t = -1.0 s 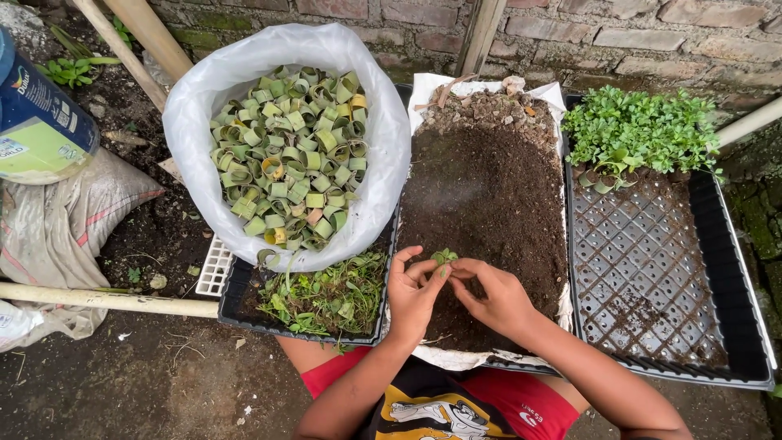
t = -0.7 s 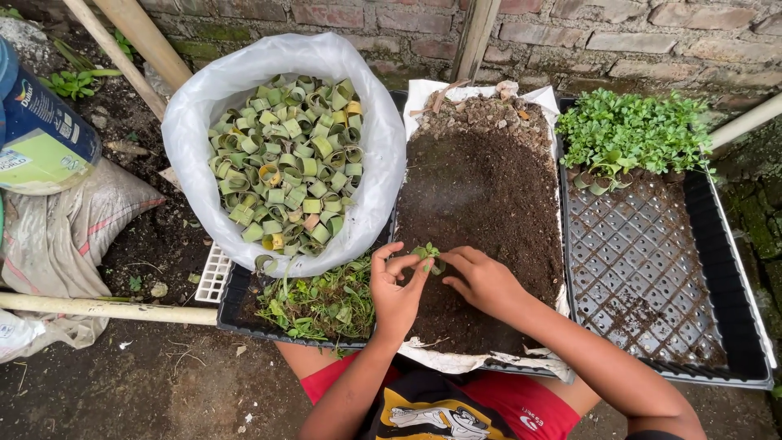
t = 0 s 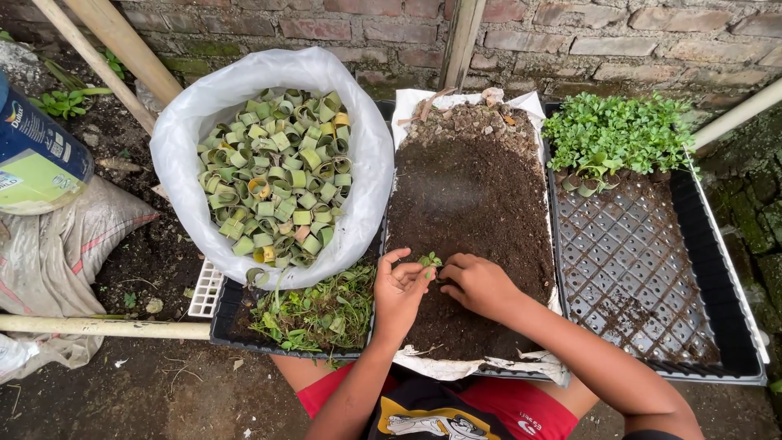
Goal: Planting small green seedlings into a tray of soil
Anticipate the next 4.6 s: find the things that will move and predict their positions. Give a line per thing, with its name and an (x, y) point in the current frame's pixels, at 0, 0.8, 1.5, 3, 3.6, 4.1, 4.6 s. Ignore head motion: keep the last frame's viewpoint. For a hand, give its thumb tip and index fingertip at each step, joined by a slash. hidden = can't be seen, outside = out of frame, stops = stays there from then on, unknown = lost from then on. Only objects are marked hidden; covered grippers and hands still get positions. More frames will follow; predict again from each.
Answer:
left hand: (430, 270)/(409, 253) (429, 271)/(416, 251) (429, 274)/(413, 252) (432, 279)/(431, 257) (430, 263)/(431, 243) (428, 264)/(431, 246) (430, 267)/(434, 249)
right hand: (445, 289)/(448, 280) (439, 279)/(434, 279) (469, 260)/(462, 234) (465, 256)/(460, 250) (465, 245)/(455, 239) (455, 258)/(442, 254) (472, 267)/(440, 254)

